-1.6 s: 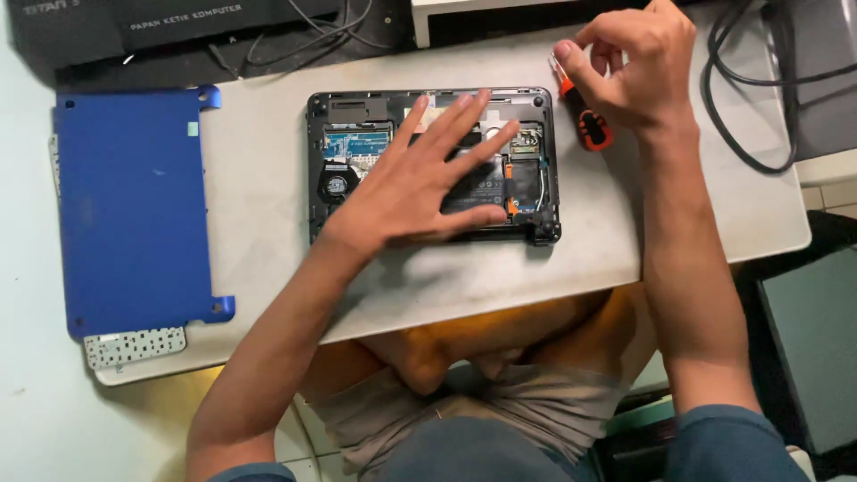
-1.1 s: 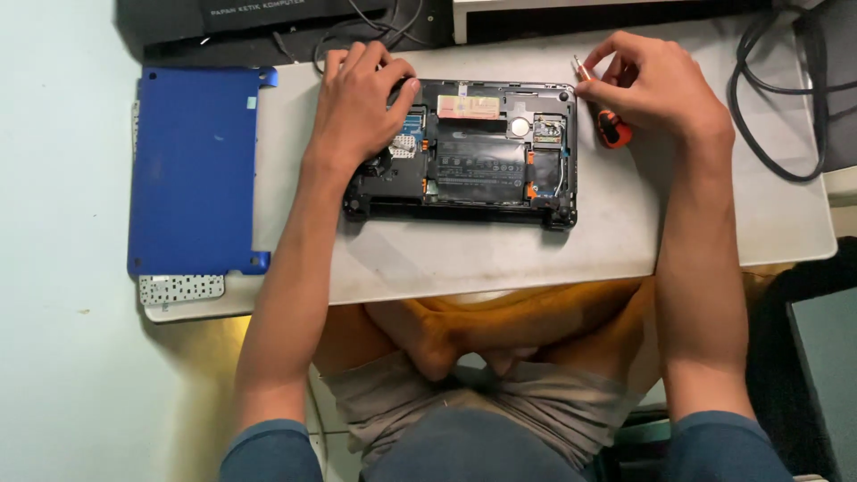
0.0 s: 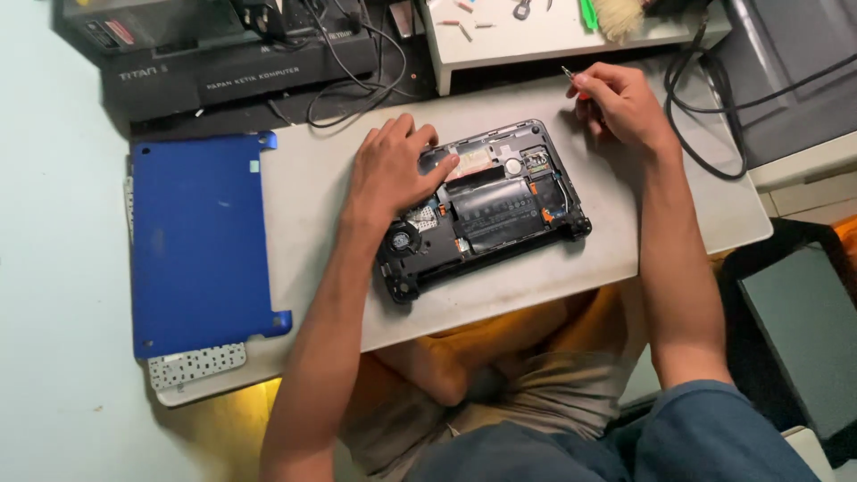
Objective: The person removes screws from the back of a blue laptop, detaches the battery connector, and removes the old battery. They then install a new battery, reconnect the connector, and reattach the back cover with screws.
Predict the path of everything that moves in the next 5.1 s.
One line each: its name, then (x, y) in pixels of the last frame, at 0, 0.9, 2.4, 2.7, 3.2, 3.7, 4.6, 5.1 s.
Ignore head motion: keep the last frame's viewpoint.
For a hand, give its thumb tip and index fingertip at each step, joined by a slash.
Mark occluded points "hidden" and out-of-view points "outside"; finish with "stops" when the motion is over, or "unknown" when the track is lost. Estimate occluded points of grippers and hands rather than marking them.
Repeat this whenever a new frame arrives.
orange and black screwdriver: (587, 94) (541, 96) (533, 97) (530, 99) (536, 104) (547, 95) stops
blue laptop back cover: (202, 244) (202, 244) (205, 236) (202, 237) (351, 215) (483, 196) (488, 185) (485, 184)
small blue HP laptop: (475, 208) (462, 206) (461, 194) stops
left hand: (456, 161)/(430, 147) (449, 150)/(431, 145) (271, 221)/(163, 173) (271, 222)/(166, 185) (380, 283)/(360, 165) (504, 248)/(513, 163) (514, 239)/(522, 153) (513, 239)/(519, 150)
right hand: (576, 78)/(574, 100) (546, 99)/(531, 89) (535, 101)/(524, 95) (532, 100)/(524, 95) (539, 105)/(529, 99) (549, 95)/(537, 91) (555, 100)/(542, 97) (556, 99)/(545, 100)

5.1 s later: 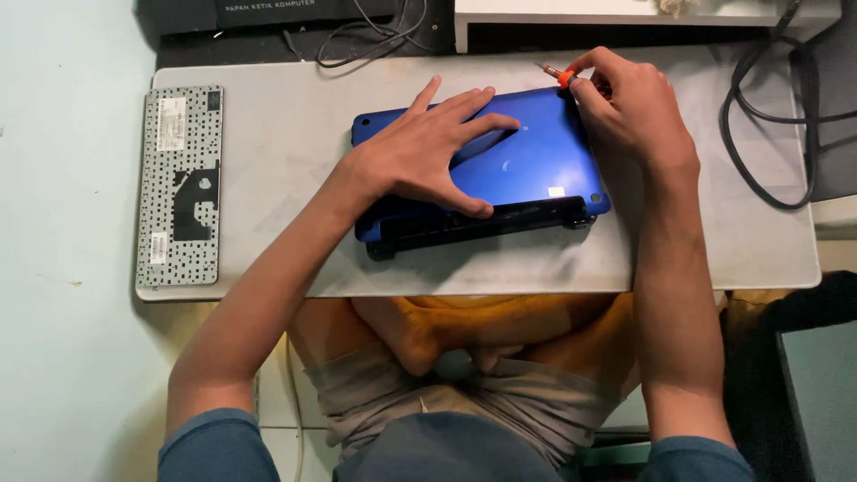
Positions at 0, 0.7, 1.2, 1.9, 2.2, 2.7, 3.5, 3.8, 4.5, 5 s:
orange and black screwdriver: (576, 83) (583, 85) (575, 89) (556, 94) (556, 94) (563, 97) (536, 106) (525, 113) (554, 137) (556, 154)
blue laptop back cover: (478, 158) (485, 162) (476, 166) (470, 169) (462, 161) (464, 166) (448, 171) (440, 171) (453, 171) (456, 181)
small blue HP laptop: (478, 171) (478, 171) (478, 171) (476, 179) (476, 173) (486, 184) (469, 178) (466, 177) (459, 179) (459, 185)
left hand: (489, 221)/(521, 127) (497, 224)/(525, 128) (492, 227)/(516, 129) (509, 196)/(523, 112) (430, 77)/(418, 87) (405, 71)/(400, 98) (434, 158)/(413, 144) (416, 153)/(418, 156) (443, 233)/(464, 203) (407, 190)/(397, 132)
right hand: (584, 82)/(575, 83) (550, 96)/(567, 85) (548, 96)/(561, 86) (515, 95)/(549, 90) (515, 92)/(554, 93) (531, 91)/(558, 90) (504, 94)/(539, 102) (492, 100)/(522, 105) (537, 131)/(540, 124) (522, 151)/(534, 122)

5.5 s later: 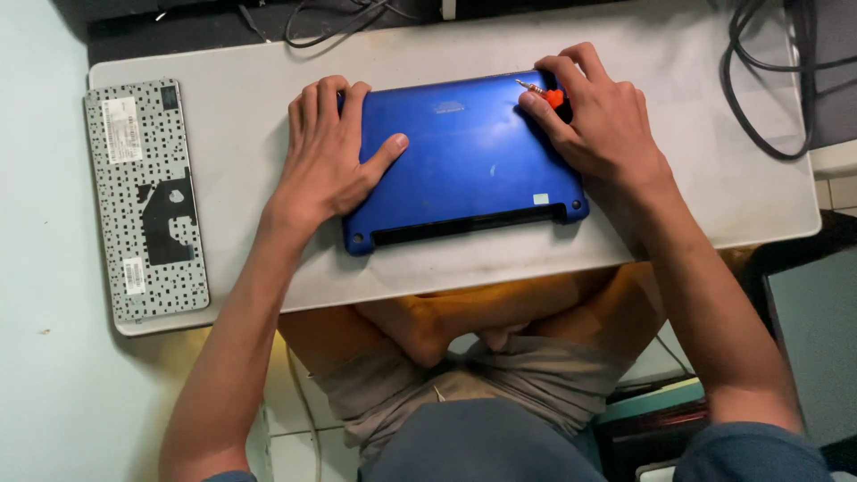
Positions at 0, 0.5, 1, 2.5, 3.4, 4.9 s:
orange and black screwdriver: (554, 99) (547, 63) (579, 102) (563, 144) (602, 187) (547, 122)
blue laptop back cover: (458, 158) (457, 127) (460, 132) (449, 152) (449, 170) hidden
small blue HP laptop: (458, 163) (457, 132) (460, 138) (450, 158) (450, 175) (441, 129)
left hand: (402, 137)/(370, 100) (404, 99)/(361, 80) (409, 104)/(381, 65) (427, 215)/(397, 170) (423, 254)/(397, 184) (359, 109)/(292, 40)
right hand: (523, 94)/(540, 73) (509, 61)/(531, 38) (548, 87)/(547, 74) (517, 170)/(551, 106) (553, 229)/(564, 132) (491, 128)/(579, 105)

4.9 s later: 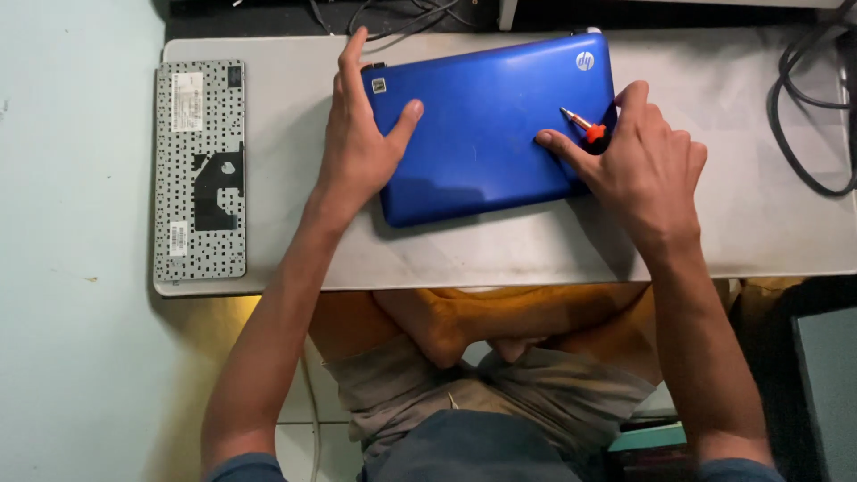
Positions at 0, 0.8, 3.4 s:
orange and black screwdriver: (595, 134) (540, 192) outside
small blue HP laptop: (490, 130) (497, 130) (509, 137)
left hand: (415, 103)/(364, 32) (429, 214)/(386, 99) (423, 192)/(410, 129)
right hand: (539, 134)/(627, 121) (500, 209)/(509, 128) outside

